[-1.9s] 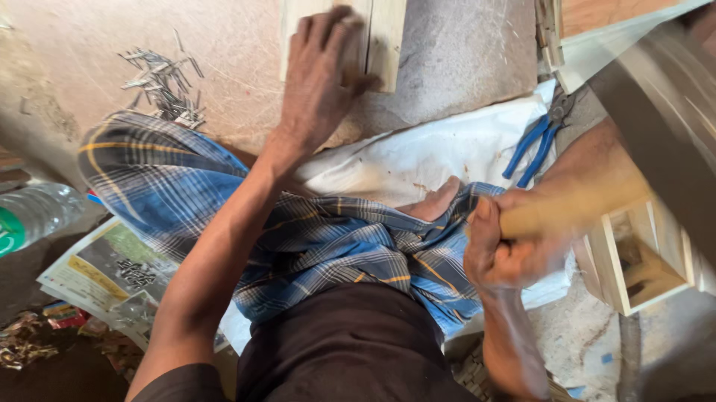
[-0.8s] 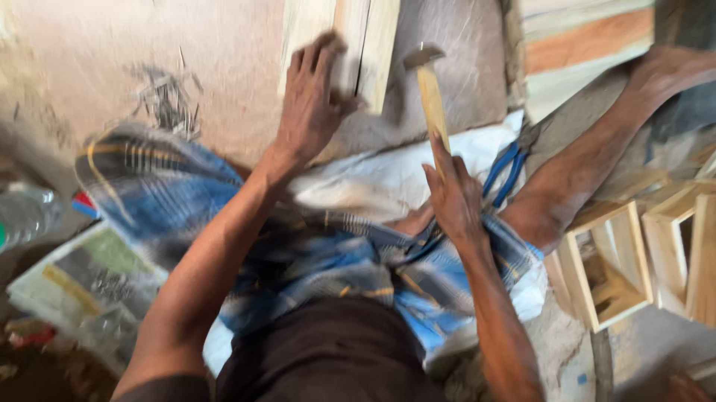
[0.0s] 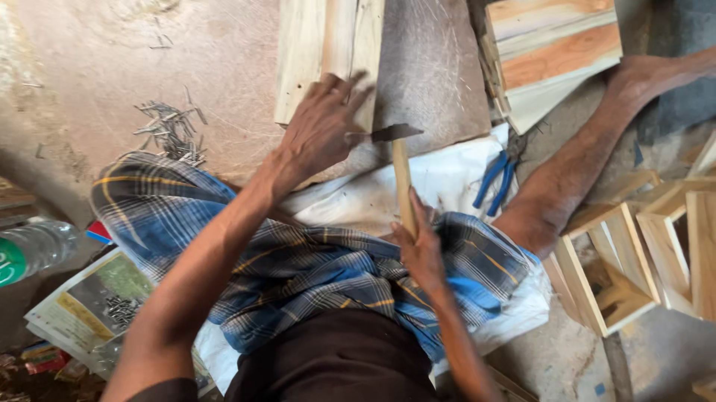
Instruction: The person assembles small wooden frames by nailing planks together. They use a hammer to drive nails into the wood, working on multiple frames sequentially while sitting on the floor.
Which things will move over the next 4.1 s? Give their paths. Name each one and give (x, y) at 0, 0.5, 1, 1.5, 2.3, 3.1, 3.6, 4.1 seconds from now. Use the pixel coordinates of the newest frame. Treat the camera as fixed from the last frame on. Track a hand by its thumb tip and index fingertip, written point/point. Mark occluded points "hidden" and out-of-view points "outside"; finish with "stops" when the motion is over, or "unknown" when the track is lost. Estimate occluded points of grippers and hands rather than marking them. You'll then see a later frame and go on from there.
wooden-handled hammer: (403, 179) (394, 179) (351, 189) (588, 230) (384, 247) (385, 240) stops
pale wooden plank box frame: (330, 58) (336, 48) (389, 78) (382, 75) (375, 80) (362, 65) (352, 56) (352, 46)
left hand: (360, 138)/(365, 102) (327, 63)/(309, 44) (367, 91)/(374, 15) (358, 98)/(360, 38) (469, 114)/(513, 71) (283, 99)/(276, 62) (288, 109)/(281, 64) (285, 99)/(274, 53)
right hand: (392, 220)/(415, 184) (384, 228)/(407, 188) (354, 239)/(370, 194) (481, 235)/(502, 241) (381, 225)/(393, 194) (411, 103)/(435, 80) (405, 122)/(412, 80) (405, 107)/(410, 74)

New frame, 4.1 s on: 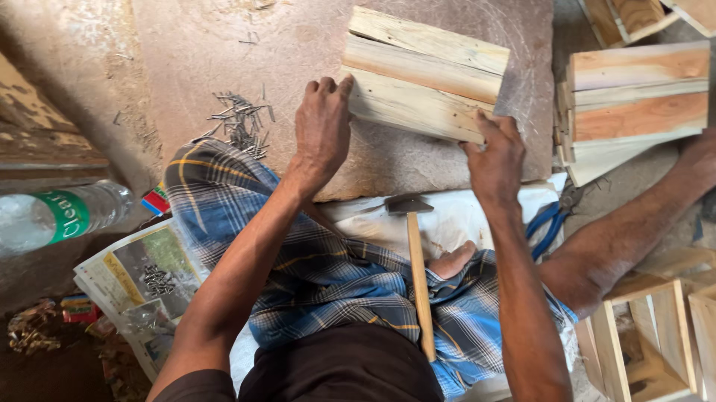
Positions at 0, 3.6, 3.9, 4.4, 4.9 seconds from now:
wooden-handled hammer: (418, 274) (581, 203) (473, 206) (503, 174) (449, 235)
pale wooden plank box frame: (423, 76) (406, 100) (401, 100) (445, 88) (433, 106)
left hand: (348, 117)/(346, 74) (425, 118)/(446, 96) (415, 113)/(440, 92) (348, 76)/(346, 70) (248, 102)/(250, 104)
right hand: (465, 141)/(476, 109) (530, 237)/(564, 211) (448, 241)/(475, 211) (471, 200)/(516, 167) (427, 256)/(465, 224)

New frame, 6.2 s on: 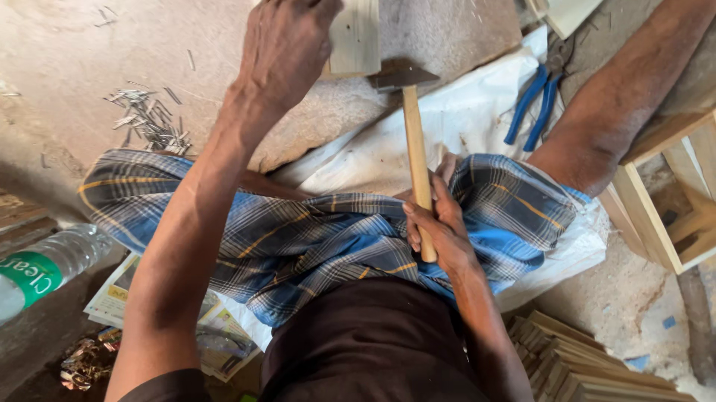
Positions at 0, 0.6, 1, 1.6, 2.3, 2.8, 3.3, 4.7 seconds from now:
wooden-handled hammer: (416, 156) (406, 100) (380, 88) (394, 98) (549, 179) (399, 160) (400, 218) (400, 218)
pale wooden plank box frame: (341, 25) (312, 35) (310, 32) (306, 28) (309, 33) (306, 20) (303, 7) outside
left hand: (323, 22)/(334, 8) (359, 22)/(353, 12) unknown
right hand: (404, 207)/(412, 169) (416, 174)/(442, 123) (423, 156)/(433, 103) (440, 156)/(447, 106) (445, 150)/(461, 139) (413, 204)/(431, 165) (356, 70)/(383, 35) (375, 44)/outside

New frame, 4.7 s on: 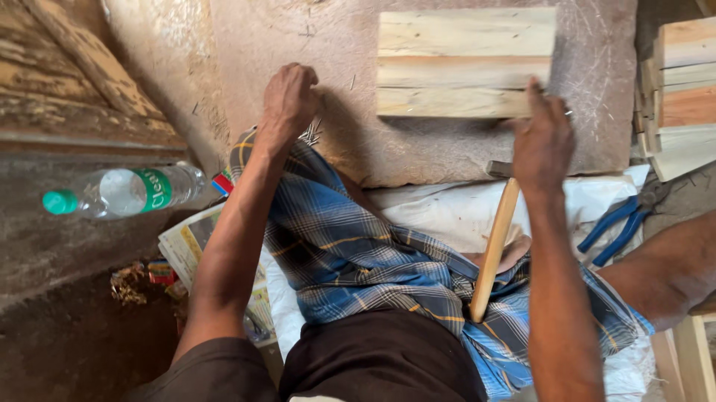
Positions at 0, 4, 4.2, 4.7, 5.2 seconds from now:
wooden-handled hammer: (497, 238) (567, 165) (557, 172) (552, 171) (523, 217)
pale wooden plank box frame: (465, 63) (436, 83) (441, 79) (432, 84) (457, 78)
left hand: (305, 90)/(310, 82) (492, 41)/(486, 38) (490, 37)/(479, 36) (485, 38)/(476, 38) (311, 44)/(310, 52)
right hand: (510, 122)/(531, 78) (520, 233)/(555, 210) (521, 242)/(567, 223) (508, 235)/(543, 210) (482, 264)/(515, 242)

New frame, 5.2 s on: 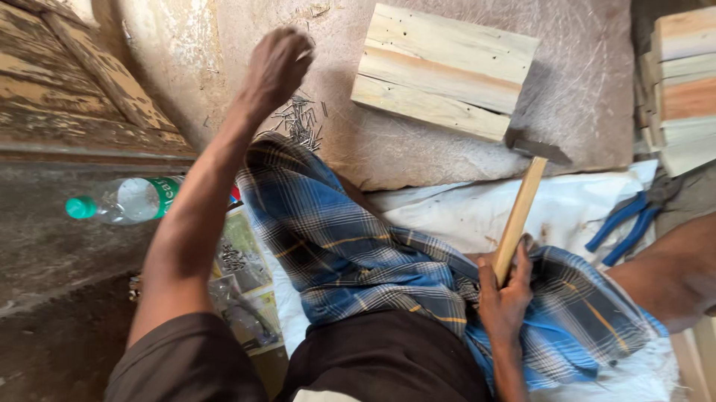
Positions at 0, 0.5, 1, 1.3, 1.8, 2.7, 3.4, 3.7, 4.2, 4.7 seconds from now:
wooden-handled hammer: (520, 212) (541, 202) (553, 210) (550, 203) (579, 138) (608, 118) (565, 162) (560, 178) (544, 196) (561, 157)
pale wooden plank box frame: (444, 73) (444, 73) (444, 73) (444, 73) (440, 75) (431, 80) (431, 80) (431, 80) (431, 80) (429, 90)
left hand: (307, 54)/(307, 61) (299, 89)/(299, 91) (475, 79)/(482, 72) (515, 89)/(515, 81) unknown
right hand: (483, 263)/(517, 240) (487, 258)/(521, 238) (501, 261)/(521, 234) (511, 246)/(526, 218) (528, 216)/(571, 185) (575, 212)/(613, 188) (523, 237)/(558, 222) (526, 243)/(558, 215) (504, 263)/(540, 236) (519, 235)/(557, 207)

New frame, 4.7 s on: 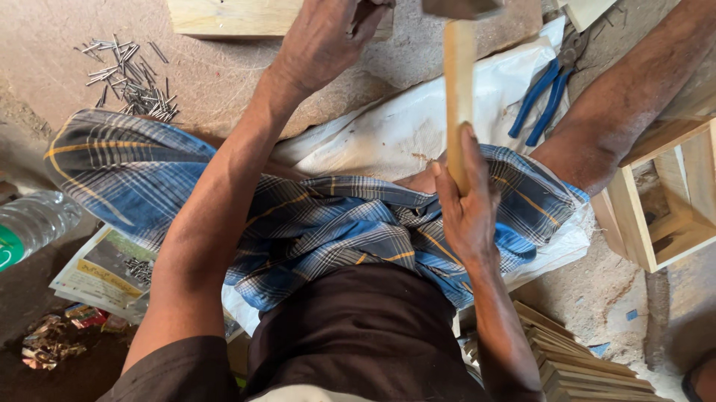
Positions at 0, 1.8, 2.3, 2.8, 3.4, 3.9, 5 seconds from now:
wooden-handled hammer: (460, 89) (464, 111) (431, 161) (505, 156) (630, 177) (630, 177) (487, 130)
pale wooden plank box frame: (274, 11) hidden (292, 43) (251, 79) outside outside outside
right hand: (434, 169)/(466, 130) (439, 182)/(464, 152) (410, 200)/(436, 166) (409, 189)/(452, 150) (457, 10)/outside (399, 67)/(439, 20) (427, 169)/(466, 123)

